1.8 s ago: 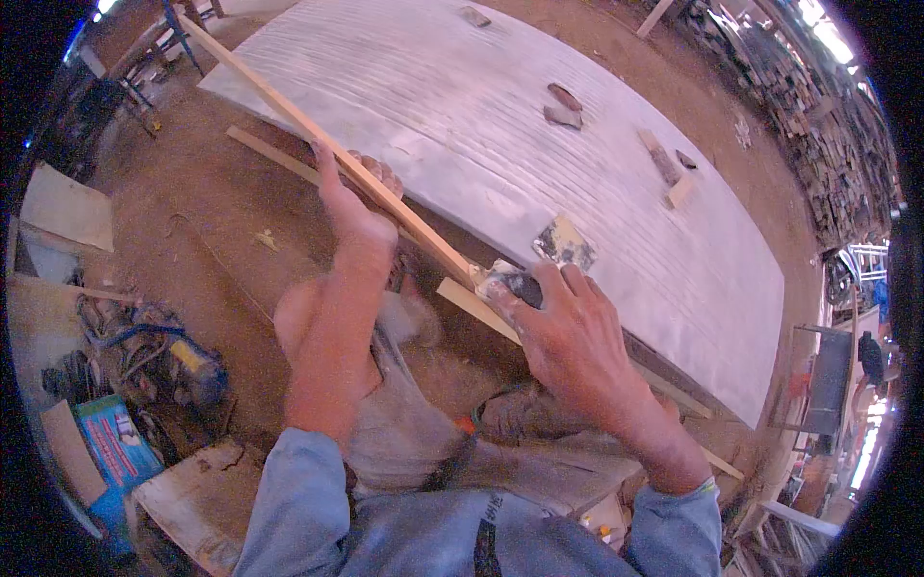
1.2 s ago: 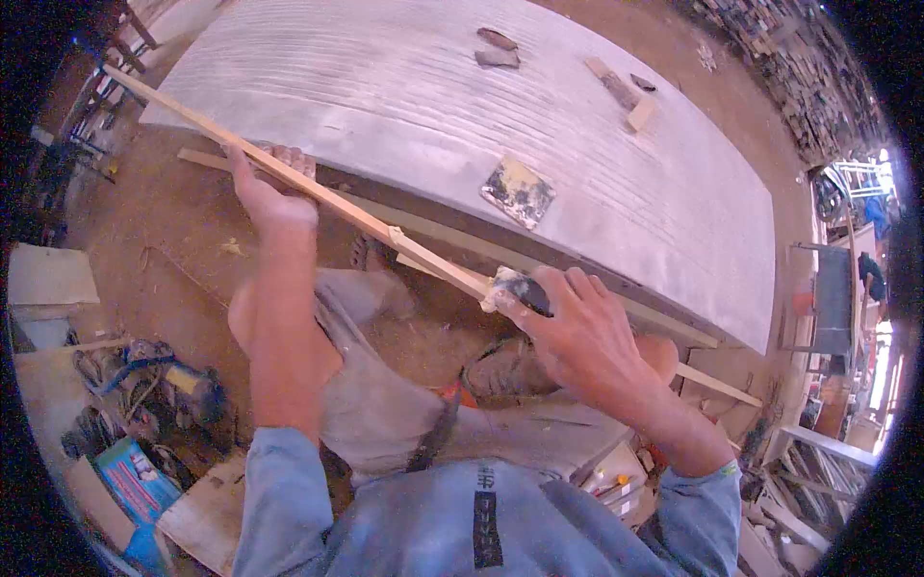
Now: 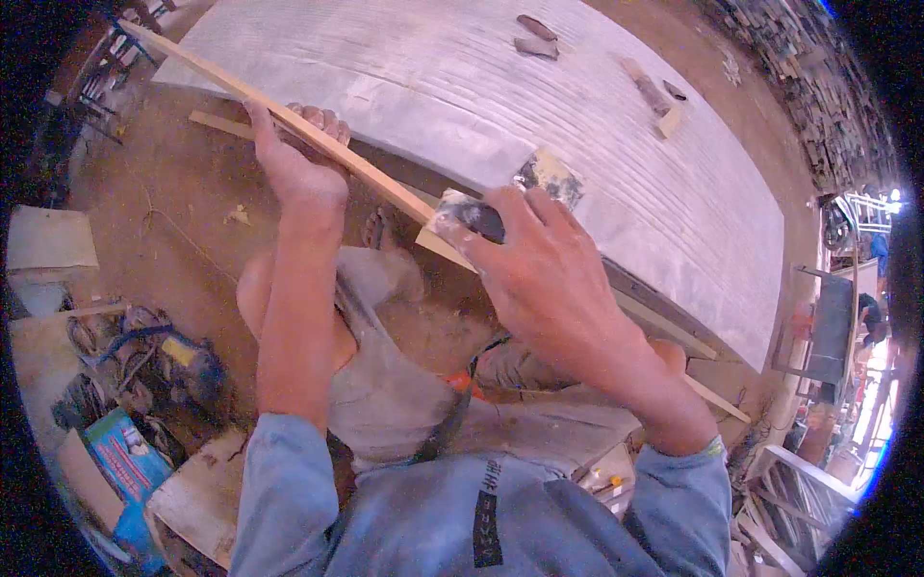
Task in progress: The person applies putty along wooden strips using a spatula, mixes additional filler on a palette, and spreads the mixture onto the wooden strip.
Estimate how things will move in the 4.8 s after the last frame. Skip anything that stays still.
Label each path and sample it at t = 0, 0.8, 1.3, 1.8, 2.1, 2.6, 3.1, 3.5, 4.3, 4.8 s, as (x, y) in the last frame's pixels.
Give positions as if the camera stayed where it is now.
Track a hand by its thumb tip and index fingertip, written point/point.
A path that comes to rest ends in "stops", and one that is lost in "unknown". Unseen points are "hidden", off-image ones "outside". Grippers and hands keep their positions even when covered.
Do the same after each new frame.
long wooden strip: (416, 208) (477, 260) (503, 290) (506, 298) (509, 303) (501, 295) (509, 311) (506, 312) (513, 310) (506, 305)
dark putty spatula: (471, 218) (589, 318) (629, 353) (658, 366) (629, 356) (629, 355) (647, 378) (669, 394) (650, 384) (666, 361)
left hand: (246, 106)/(294, 119) (256, 108)/(302, 112) (267, 106)/(310, 120) (257, 102)/(300, 121) (261, 100)/(309, 117) (257, 103)/(299, 118) (263, 105)/(301, 124) (256, 99)/(294, 114) (261, 102)/(302, 130) (254, 95)/(288, 113)
right hand: (490, 262)/(454, 221) (602, 358)/(578, 323) (636, 385)/(617, 359) (667, 382)/(662, 352) (632, 379)/(623, 355) (632, 388)/(617, 360) (647, 405)/(638, 380) (669, 420)/(658, 397) (650, 412)/(639, 387) (663, 380)/(666, 355)

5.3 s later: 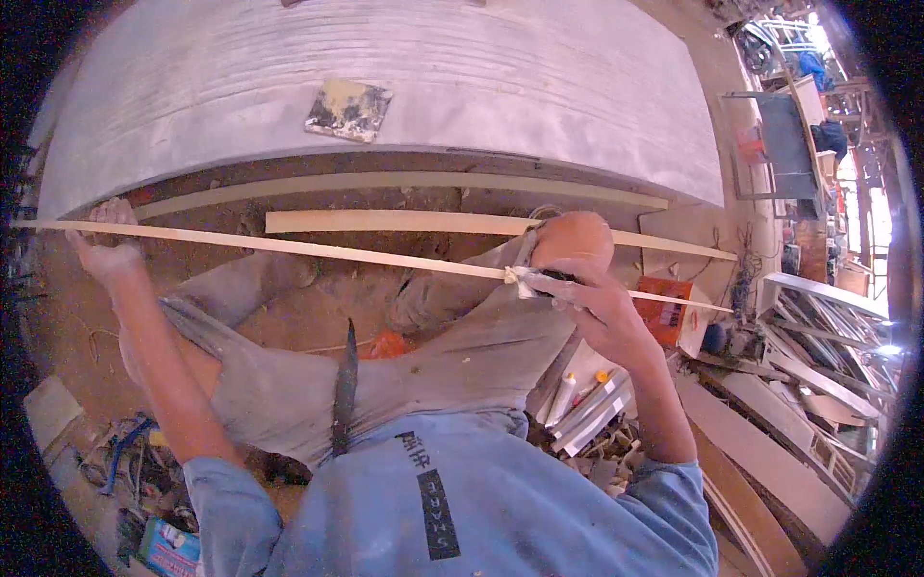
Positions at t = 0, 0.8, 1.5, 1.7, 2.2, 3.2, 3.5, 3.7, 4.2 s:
long wooden strip: (383, 258) (382, 259) (394, 263) (399, 262) (419, 267) (299, 173) (275, 179) (280, 183) (121, 222)
dark putty spatula: (541, 280) (535, 267) (575, 281) (589, 286) (522, 237) (661, 241) (662, 243) (653, 216) (143, 212)
left hand: (72, 230)/(98, 212) (71, 221)/(100, 201) (75, 218)/(105, 194) (77, 215)/(110, 191) (78, 220)/(100, 203) (136, 228)/(200, 165) unknown
right hand: (567, 308)/(539, 281) (561, 296)/(527, 273) (594, 312)/(561, 291) (604, 317)/(577, 295) (528, 257)/(530, 208) (666, 244)/(668, 229) (662, 242)/(663, 231) (651, 223)/(654, 210) (182, 240)/(128, 227)

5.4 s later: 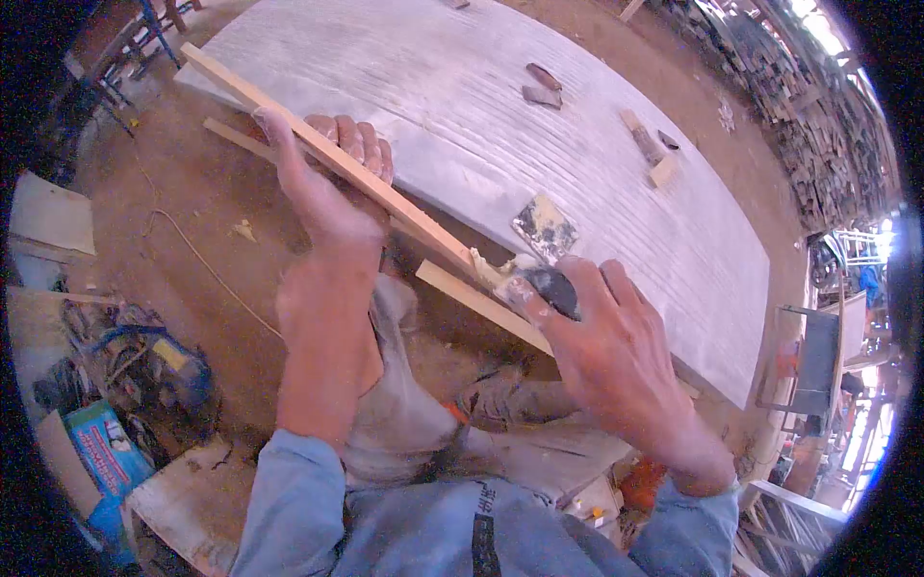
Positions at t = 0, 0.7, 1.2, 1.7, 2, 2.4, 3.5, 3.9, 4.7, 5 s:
long wooden strip: (450, 248) (467, 260) (520, 303) (532, 311) (532, 312) (532, 313) (533, 342) (528, 349) (524, 351) (532, 347)
dark putty spatula: (540, 286) (533, 276) (584, 323) (606, 348) (599, 349) (611, 343) (628, 381) (641, 399) (667, 426) (639, 402)
left hand: (254, 120)/(320, 153) (267, 120)/(335, 158) (295, 115)/(355, 155) (294, 119)/(353, 155) (298, 115)/(355, 158) (294, 110)/(352, 148) (289, 110)/(332, 142) (299, 100)/(329, 124) (251, 102)/(286, 116) (290, 107)/(326, 101)
right hand: (564, 340)/(529, 291) (559, 323)/(522, 285) (601, 365)/(574, 329) (613, 384)/(590, 352) (605, 381)/(586, 347) (617, 379)/(595, 342) (638, 415)/(621, 382) (646, 427)/(632, 400) (665, 446)/(657, 429) (637, 430)/(630, 403)

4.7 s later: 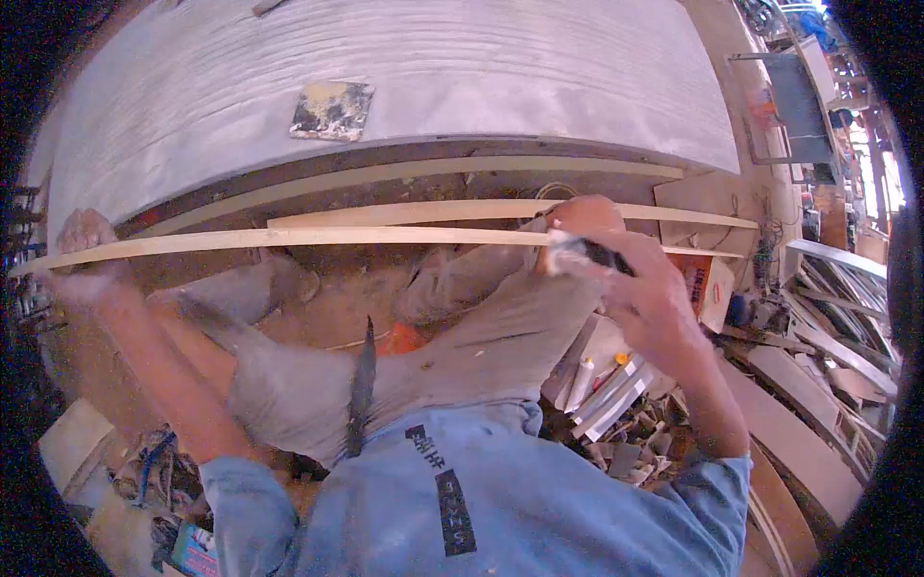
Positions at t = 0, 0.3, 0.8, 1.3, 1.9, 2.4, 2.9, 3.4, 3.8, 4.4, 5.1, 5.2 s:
long wooden strip: (404, 235) (392, 231) (369, 223) (230, 233) (353, 225) (389, 227) (423, 230) (325, 219) (153, 241) (150, 254) (151, 251) (164, 254)
dark putty spatula: (585, 254) (501, 241) (503, 173) (200, 250) (421, 240) (520, 245) (599, 252) (493, 229) (158, 251) (165, 260) (159, 240) (173, 244)
left hand: (43, 276)/(69, 250) (44, 269)/(73, 219) (45, 273)/(74, 232) (41, 287)/(68, 261) (47, 272)/(76, 234) (46, 270)/(78, 217) (46, 261)/(76, 215) (45, 268)/(80, 247) (45, 281)/(77, 260) stops
right hand: (601, 288)/(566, 268) (530, 283)/(478, 252) (542, 224)/(493, 170) (245, 302)/(185, 257) (471, 289)/(410, 245) (546, 287)/(505, 254) (620, 285)/(590, 260) (518, 271)/(469, 238) (185, 268)/(152, 248) (194, 302)/(164, 271) (195, 269)/(154, 256) (211, 274)/(167, 260)

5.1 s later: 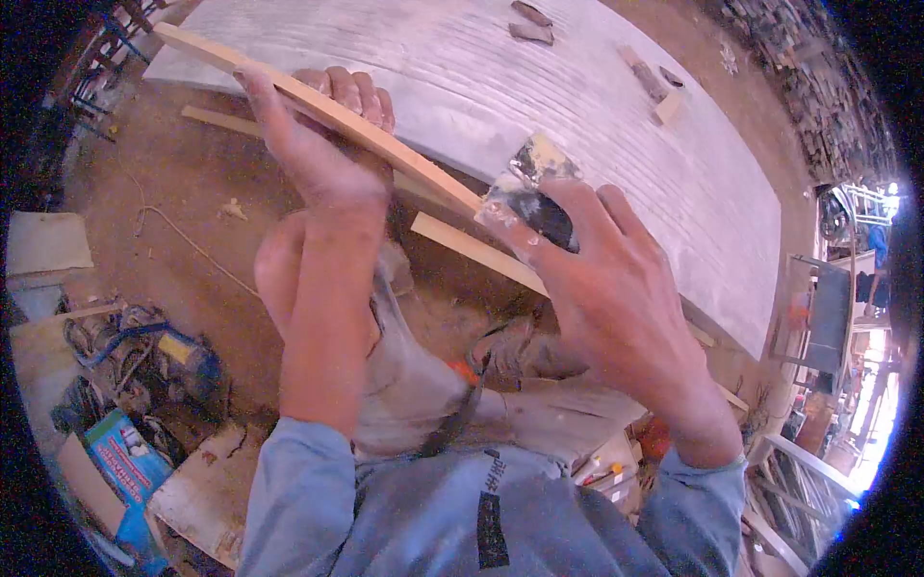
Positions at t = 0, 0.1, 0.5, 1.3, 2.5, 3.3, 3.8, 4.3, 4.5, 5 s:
long wooden strip: (459, 196) (470, 211) (448, 178) (447, 182) (476, 201) (558, 277) (535, 299) (543, 303) (543, 301) (552, 309)
dark putty spatula: (530, 213) (542, 230) (530, 183) (514, 198) (541, 203) (664, 328) (692, 368) (699, 389) stops
left hand: (235, 80)/(316, 108) (237, 80)/(314, 111) (242, 79)/(319, 97) (246, 82)/(326, 106) (252, 82)/(337, 101) (267, 74)/(333, 88) (239, 82)/(285, 75) (236, 75)/(286, 65) (217, 83)/(284, 61) (246, 68)/(290, 74)
right hand: (559, 269)/(511, 219) (570, 284)/(524, 235) (546, 237)/(501, 188) (546, 256)/(492, 201) (579, 242)/(530, 218) (674, 356)/(650, 332) (691, 396)/(679, 373) (697, 410)/(693, 392) (694, 409)/(695, 385) (694, 409)/(688, 385)

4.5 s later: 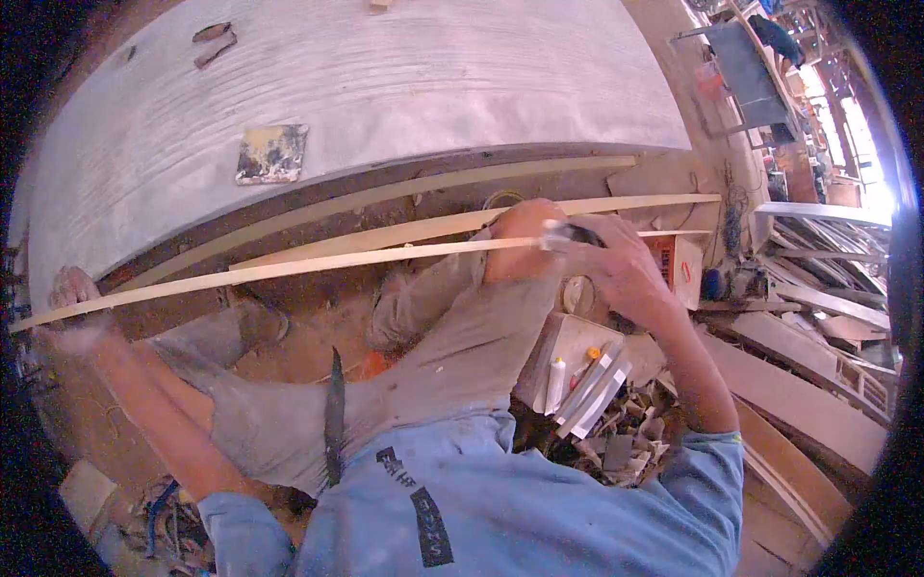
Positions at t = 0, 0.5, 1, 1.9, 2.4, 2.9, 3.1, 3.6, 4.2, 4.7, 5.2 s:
long wooden strip: (375, 255) (379, 261) (378, 257) (376, 254) (381, 255) (408, 255) (406, 256) (407, 265) (382, 247) (365, 242) (416, 236)
dark putty spatula: (572, 237) (570, 242) (530, 231) (527, 240) (581, 233) (471, 296) (467, 304) (570, 296) (551, 267) (495, 262) (473, 279)
left hand: (45, 330)/(57, 283) (41, 320)/(59, 293) (42, 324)/(61, 312) (45, 327)/(55, 285) (41, 322)/(57, 288) (61, 302)/(64, 301) (47, 311)/(58, 290) (35, 327)/(48, 290) (34, 306)/(48, 265) (43, 290)/(60, 239) (56, 282)/(66, 250)
right hand: (586, 274)/(558, 247) (588, 273)/(554, 251) (551, 253)/(521, 233) (548, 271)/(517, 249) (597, 262)/(568, 240) (493, 320)/(459, 302) (486, 330)/(468, 303) (579, 300)/(576, 286) (564, 261)/(553, 266) (481, 272)/(474, 282) (480, 276)/(464, 273)

